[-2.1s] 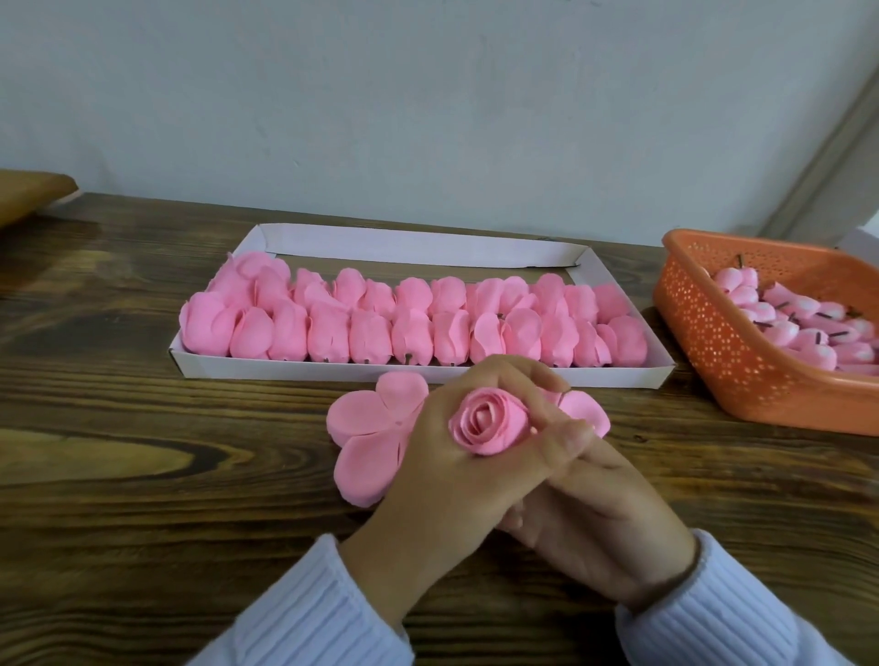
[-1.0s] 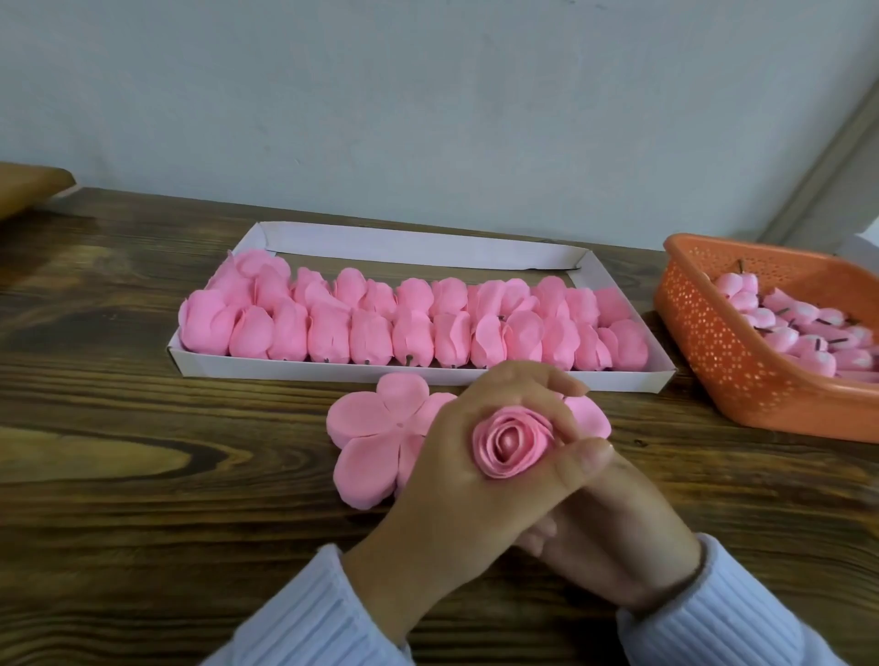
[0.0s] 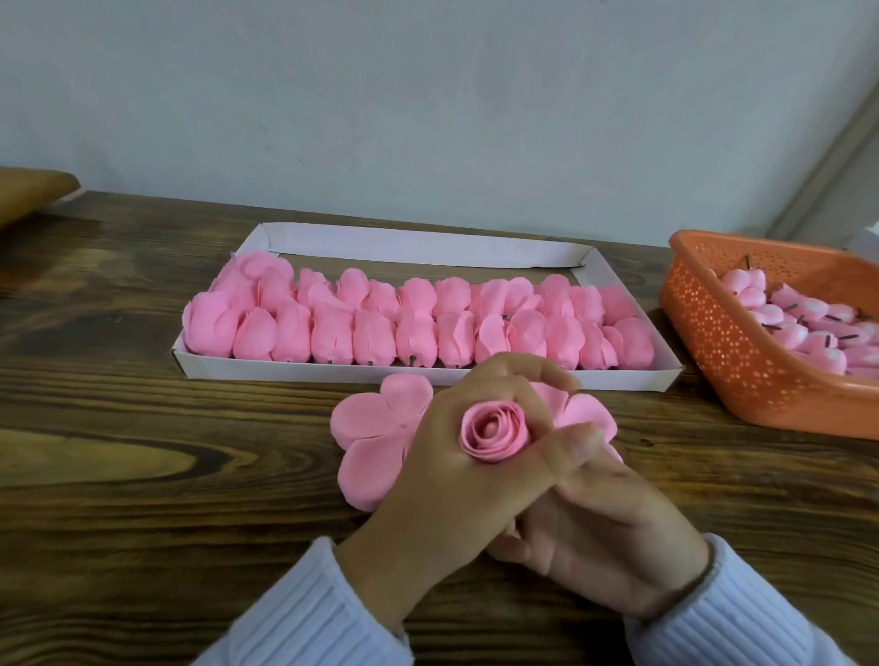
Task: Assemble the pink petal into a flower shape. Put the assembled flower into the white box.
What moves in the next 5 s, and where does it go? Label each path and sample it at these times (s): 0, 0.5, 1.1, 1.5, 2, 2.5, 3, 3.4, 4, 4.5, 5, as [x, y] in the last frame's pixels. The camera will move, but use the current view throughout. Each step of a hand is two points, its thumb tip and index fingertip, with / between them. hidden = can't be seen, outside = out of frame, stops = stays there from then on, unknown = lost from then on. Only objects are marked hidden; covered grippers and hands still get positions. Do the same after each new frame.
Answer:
pink foam rose: [494, 430] [510, 438] [497, 431] [479, 422] [491, 430] [504, 439] [504, 429] [517, 405] [578, 400] [407, 130] [345, 240]
left hand: [594, 433]/[574, 455] [609, 443]/[600, 451] [601, 428]/[597, 450] [576, 410]/[586, 441] [588, 421]/[587, 457] [600, 426]/[615, 458] [588, 419]/[599, 457] [580, 412]/[584, 421] [576, 404]/[609, 363] [350, 101]/[352, 37] [321, 243]/[333, 232]
right hand: [534, 449]/[461, 424] [540, 449]/[462, 469] [523, 470]/[461, 406] [517, 460]/[466, 425] [511, 433]/[462, 441] [514, 423]/[466, 433] [514, 425]/[470, 449] [541, 433]/[477, 422] [540, 394]/[521, 452] [563, 392]/[465, 441] [533, 396]/[458, 438]

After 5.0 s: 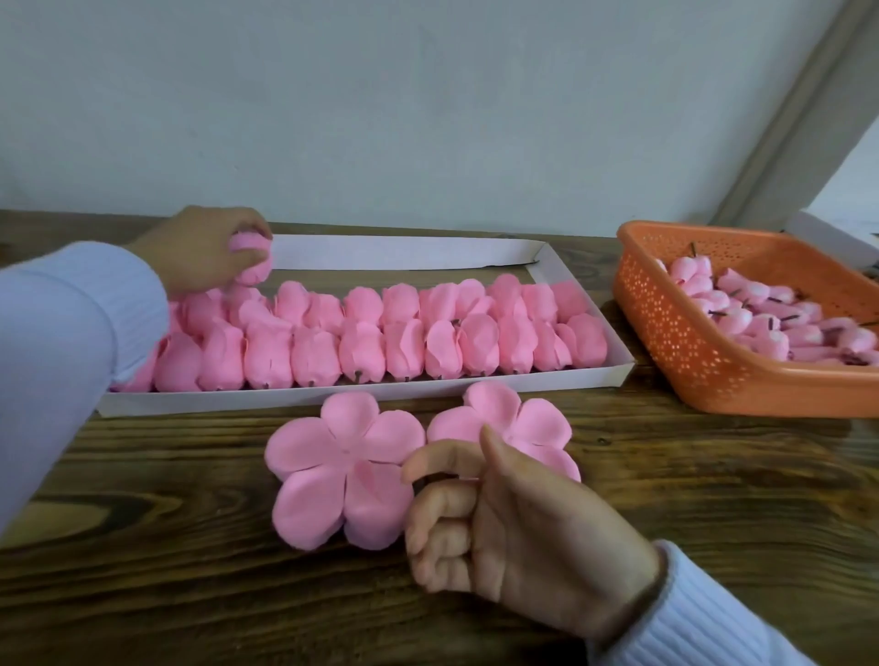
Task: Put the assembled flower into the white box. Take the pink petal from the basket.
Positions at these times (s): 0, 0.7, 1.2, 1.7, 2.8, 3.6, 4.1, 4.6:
pink foam rose: [250, 257] [222, 277] [213, 282] stops
pink five-petal foam sheet: [504, 430] [504, 430] [504, 430] [504, 430] [508, 436] [505, 435] [475, 422] [459, 394]
left hand: [254, 255]/[268, 242] [240, 275]/[225, 282] unknown
right hand: [468, 417]/[391, 468] [464, 418]/[394, 466] [463, 432]/[395, 469] [437, 535]/[468, 571] [450, 629]/[435, 646] unknown

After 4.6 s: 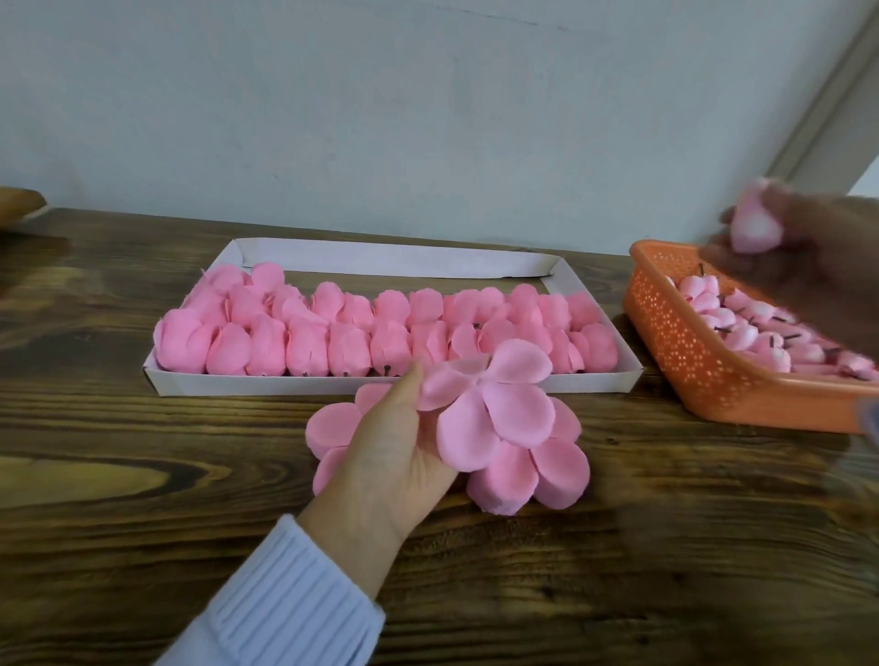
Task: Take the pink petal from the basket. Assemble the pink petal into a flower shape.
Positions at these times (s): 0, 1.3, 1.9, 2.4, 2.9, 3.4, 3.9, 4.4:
pink five-petal foam sheet: [483, 386] [467, 384] [525, 384] [476, 418] [454, 403] [495, 430] [499, 435] [523, 433]
pink flower bud with stem: [754, 220] [517, 379] [512, 376] [458, 408] [450, 398] [495, 430] [499, 435] [523, 432]
left hand: [424, 352]/[492, 362] [465, 378]/[498, 367] [559, 418]/[544, 329] [521, 380]/[487, 324] [501, 386]/[489, 335] [545, 453]/[519, 326] [543, 445]/[528, 337] [559, 447]/[555, 373]
right hand: [765, 191]/[739, 220] [491, 386]/[508, 359] [495, 411]/[495, 357] [485, 429]/[442, 399] [471, 431]/[448, 380] [499, 407]/[501, 404] [495, 414]/[507, 424] [523, 388]/[539, 408]

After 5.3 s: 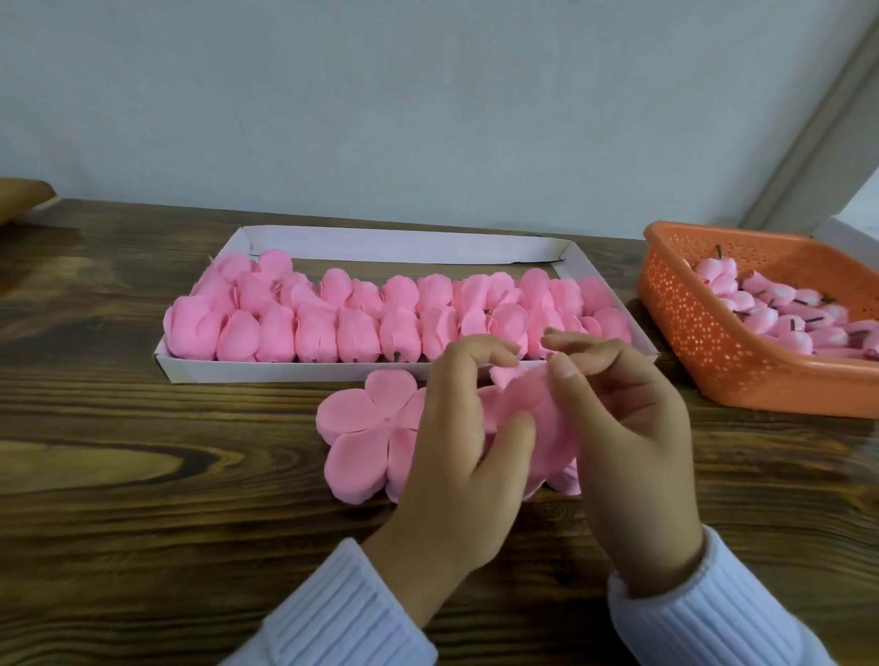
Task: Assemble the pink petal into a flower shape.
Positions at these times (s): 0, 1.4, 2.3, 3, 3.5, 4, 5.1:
pink five-petal foam sheet: [534, 416] [544, 413] [594, 393] [589, 393] [588, 392] [586, 392] [601, 389]
pink flower bud with stem: [534, 416] [546, 412] [594, 393] [589, 393] [588, 392] [586, 392] [601, 389]
pink five-petal foam sheet: [389, 422] [389, 422] [388, 421] [389, 422] [389, 423] [388, 422] [463, 372]
left hand: [522, 408]/[528, 355] [550, 378]/[517, 301] [346, 400]/[347, 395] [340, 384]/[333, 371] [339, 379]/[336, 376] [340, 375]/[354, 382] [423, 324]/[440, 343]
right hand: [548, 365]/[557, 380] [484, 418]/[472, 378] [523, 387]/[539, 385] [521, 388]/[543, 374] [519, 386]/[544, 389] [514, 384]/[541, 386] [538, 370]/[526, 381]

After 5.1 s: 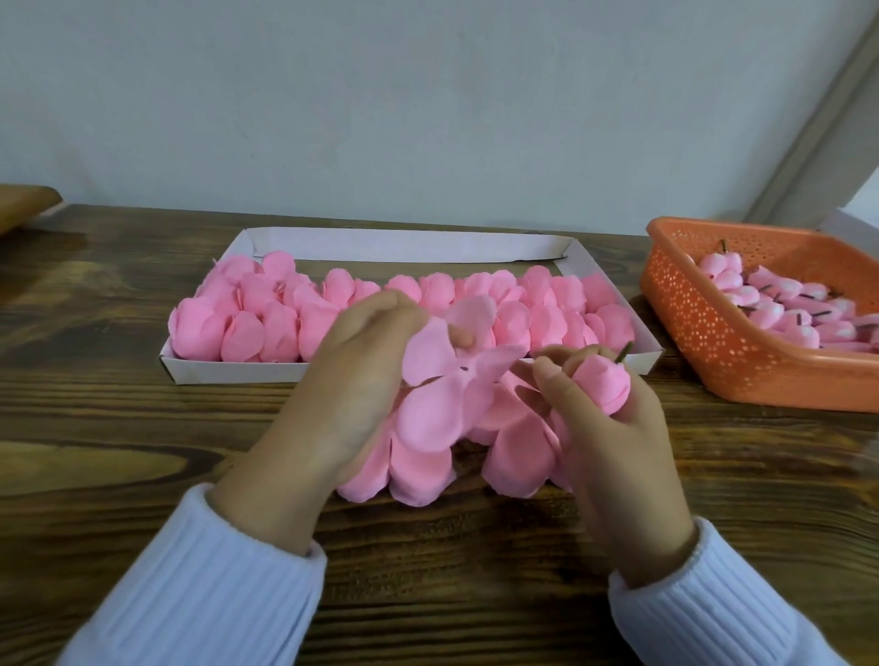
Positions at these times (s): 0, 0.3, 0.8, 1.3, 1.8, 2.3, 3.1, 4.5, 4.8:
pink five-petal foam sheet: [602, 384] [596, 392] [608, 387] [589, 409] [530, 457] [529, 432] hidden hidden hidden
pink flower bud with stem: [602, 384] [596, 392] [608, 387] [589, 409] [530, 457] [529, 432] [515, 417] [495, 401] [487, 387]
pink five-petal foam sheet: [461, 368] [496, 392] [518, 387] [479, 369] [495, 360] [531, 378] [513, 387] [502, 403] [496, 390]
left hand: [423, 322]/[440, 340] [491, 328]/[460, 334] [520, 389]/[536, 362] [482, 369]/[507, 376] [477, 362]/[520, 382] [510, 376]/[537, 404] [465, 324]/[541, 352] [563, 420]/[514, 302] [553, 396]/[536, 343]
right hand: [538, 366]/[526, 377] [519, 386]/[529, 386] [534, 377]/[557, 390] [518, 404]/[530, 418] [486, 474]/[483, 493] [493, 444]/[501, 460] [509, 424]/[493, 395] [498, 411]/[454, 373] [497, 398]/[456, 384]

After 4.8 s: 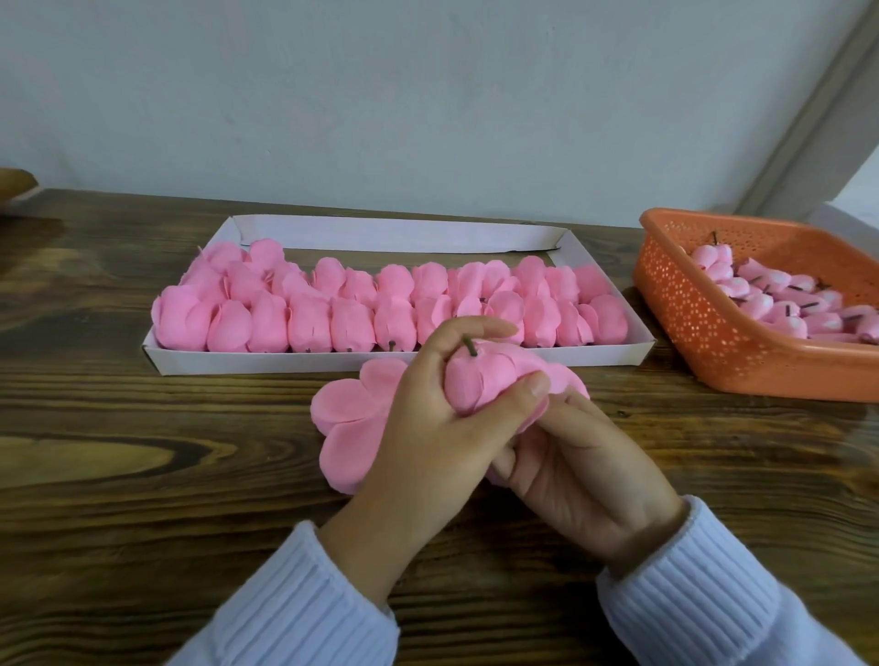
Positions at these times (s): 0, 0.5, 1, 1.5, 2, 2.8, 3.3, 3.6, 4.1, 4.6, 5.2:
pink flower bud with stem: [483, 376] [500, 397] [498, 390] [503, 390] [475, 374] [488, 374] [501, 398] [514, 402] [500, 427] [514, 414] [506, 417]
pink five-petal foam sheet: [494, 378] [502, 396] [501, 391] [504, 391] [478, 375] [491, 374] [501, 398] [514, 402] [500, 427] [514, 414] [506, 417]
left hand: [550, 385]/[534, 331] [557, 401]/[532, 328] [565, 422]/[517, 312] [568, 436]/[532, 317] [535, 409]/[488, 290] [546, 384]/[524, 328] [547, 413]/[530, 356] [563, 439]/[527, 328] [541, 422]/[533, 315] [557, 439]/[543, 332] [525, 440]/[526, 297]
right hand: [493, 387]/[452, 373] [542, 362]/[537, 345] [537, 361]/[525, 349] [543, 362]/[524, 349] [513, 373]/[503, 378] [537, 365]/[492, 358] [522, 379]/[521, 355] [545, 363]/[549, 355] [505, 390]/[488, 384] [539, 372]/[524, 373] [503, 394]/[494, 363]

